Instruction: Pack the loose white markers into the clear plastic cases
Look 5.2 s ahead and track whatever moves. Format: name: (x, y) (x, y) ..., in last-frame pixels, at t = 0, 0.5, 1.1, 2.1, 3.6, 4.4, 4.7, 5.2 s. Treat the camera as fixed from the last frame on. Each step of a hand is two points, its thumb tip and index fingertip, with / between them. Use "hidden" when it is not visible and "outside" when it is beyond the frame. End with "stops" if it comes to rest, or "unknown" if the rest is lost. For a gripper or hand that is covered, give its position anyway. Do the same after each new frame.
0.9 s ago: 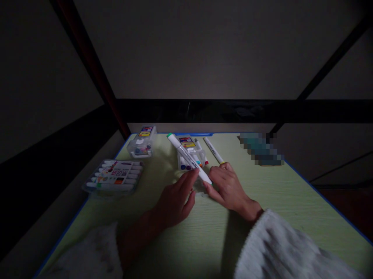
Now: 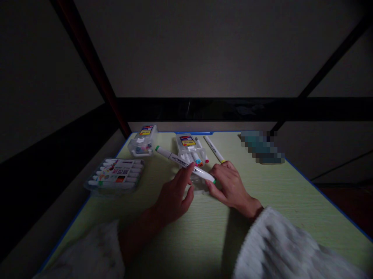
white marker with green ends: (186, 164) (197, 164) (203, 163) (200, 172) (212, 175) (222, 174) (220, 175) (218, 172)
left hand: (191, 187)/(195, 164) (182, 176)/(170, 154) (177, 164)/(175, 158) (191, 180)/(192, 176) (193, 184)/(192, 182) (190, 182)/(190, 178) (185, 177)/(186, 170) (185, 179)/(183, 161)
right hand: (206, 181)/(207, 182) (225, 173)/(220, 173) (229, 168)/(225, 168) (223, 156)/(222, 162) (241, 153)/(219, 167) (263, 171)/(230, 177) (266, 179)/(231, 178) (262, 183)/(230, 176)

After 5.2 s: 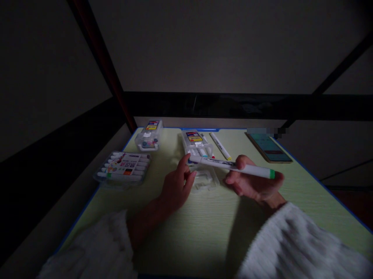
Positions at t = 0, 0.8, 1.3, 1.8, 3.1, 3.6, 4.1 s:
white marker with green ends: (228, 167) (219, 165) (212, 165) (207, 163) (203, 161) stops
left hand: (193, 173)/(191, 155) (197, 178)/(199, 159) (199, 180)/(203, 161) (199, 181)/(203, 162) (200, 185)/(211, 166) (201, 186)/(210, 166) (200, 183)/(206, 164)
right hand: (278, 177)/(242, 170) (250, 179)/(226, 172) (235, 182)/(224, 177) (223, 184)/(216, 178) (211, 183)/(203, 177) (209, 183)/(201, 176) (208, 178)/(203, 171)

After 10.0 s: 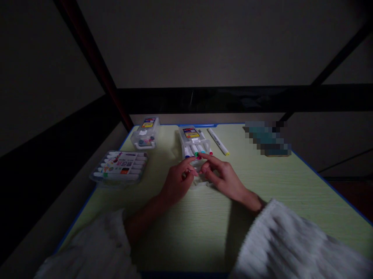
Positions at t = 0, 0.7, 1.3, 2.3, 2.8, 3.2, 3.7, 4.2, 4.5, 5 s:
white marker with yellow ends: (218, 141) (218, 141) (218, 141) (219, 141) (217, 142) (217, 143) (217, 141) (218, 134) (219, 128) (211, 128)
left hand: (194, 172)/(197, 158) (192, 171)/(197, 159) (193, 173)/(198, 172) (195, 175)/(200, 174) stops
right hand: (205, 169)/(197, 155) (205, 168)/(197, 158) (224, 154)/(221, 154) (222, 153)/(229, 153) (225, 154)/(229, 153) (226, 154)/(230, 153) (228, 152)/(230, 152) (229, 148)/(231, 150) (231, 147)/(233, 147) (228, 150)/(229, 148)

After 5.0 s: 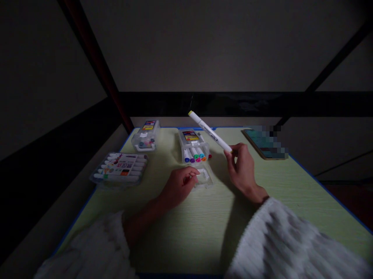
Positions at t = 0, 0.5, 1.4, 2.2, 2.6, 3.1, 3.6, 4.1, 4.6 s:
white marker with yellow ends: (210, 132) (200, 142) (187, 161) (186, 163) (187, 162) (188, 163) (196, 163) (190, 166) (187, 174)
left hand: (196, 178)/(200, 177) (194, 176)/(199, 172) (190, 166)/(185, 159) (179, 156)/(184, 164) (179, 157)/(183, 163) (181, 162)/(187, 162) (192, 168)/(195, 157) (193, 168)/(193, 162) (194, 175)/(196, 168)
right hand: (227, 153)/(227, 151) (221, 158)/(221, 155) (212, 169)/(210, 169) (210, 170)/(209, 168) (211, 167)/(209, 163) (209, 165)/(210, 161) (215, 158)/(215, 155) (208, 165)/(209, 161) (207, 165)/(206, 155)

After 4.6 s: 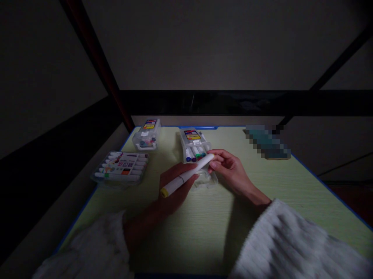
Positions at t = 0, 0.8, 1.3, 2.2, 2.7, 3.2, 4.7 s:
white marker with yellow ends: (189, 174) (195, 176) (194, 175) (194, 168) (194, 168) (194, 163) (194, 159)
left hand: (196, 174)/(198, 167) (197, 179)/(206, 172) (197, 178)/(205, 173) (198, 178)/(204, 172) (199, 178)/(205, 171) (192, 180)/(205, 171) (192, 178)/(198, 175)
right hand: (210, 164)/(208, 155) (218, 171)/(216, 171) (206, 199)/(198, 194) (195, 202)/(192, 200) (194, 200)/(193, 198) (196, 191)/(195, 188) (200, 184)/(196, 178)

